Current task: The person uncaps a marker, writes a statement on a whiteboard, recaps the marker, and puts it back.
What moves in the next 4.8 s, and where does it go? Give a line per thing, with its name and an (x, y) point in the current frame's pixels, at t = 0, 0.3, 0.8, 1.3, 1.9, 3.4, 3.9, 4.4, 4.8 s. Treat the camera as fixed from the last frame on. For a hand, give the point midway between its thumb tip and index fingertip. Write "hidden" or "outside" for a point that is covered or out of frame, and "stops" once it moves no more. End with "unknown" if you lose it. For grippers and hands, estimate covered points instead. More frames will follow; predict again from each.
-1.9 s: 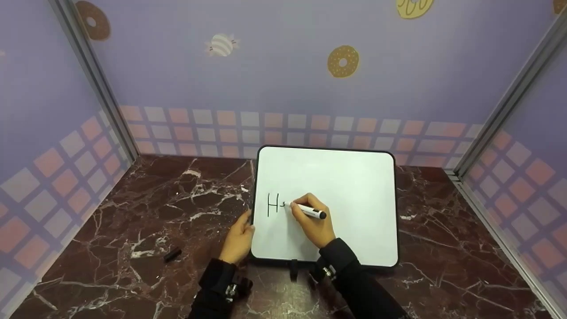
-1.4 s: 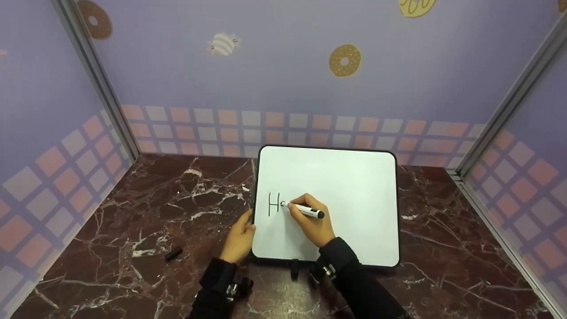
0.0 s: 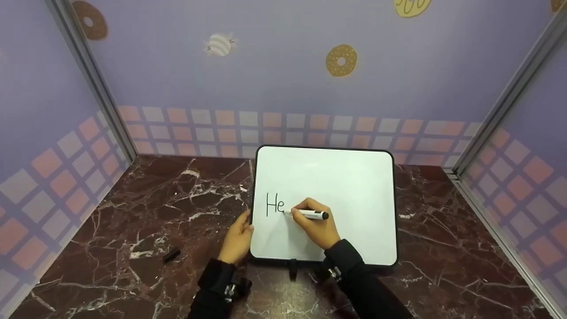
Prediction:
white marker with black end: (307, 214) (308, 214) (311, 205) (309, 201) (310, 208) (315, 201) (316, 205) (316, 211) (318, 212)
right hand: (290, 208) (290, 208) (293, 197) (292, 193) (293, 201) (298, 193) (298, 198) (299, 206) (301, 206)

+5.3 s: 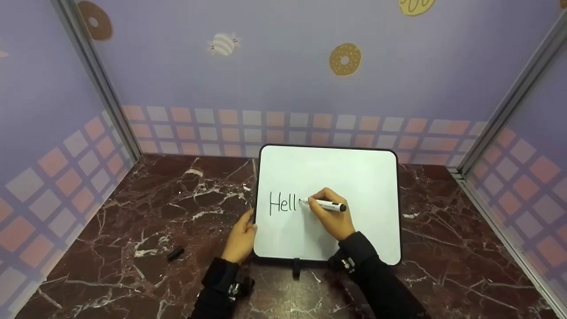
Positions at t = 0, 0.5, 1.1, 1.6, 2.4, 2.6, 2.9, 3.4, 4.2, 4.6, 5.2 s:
white marker with black end: (324, 205) (322, 206) (323, 209) (326, 209) (326, 205) (325, 204) (324, 205) (326, 205) (338, 205) stops
right hand: (306, 197) (305, 199) (306, 203) (309, 202) (309, 197) (308, 197) (306, 198) (307, 198) (320, 197) (322, 197) (323, 201)

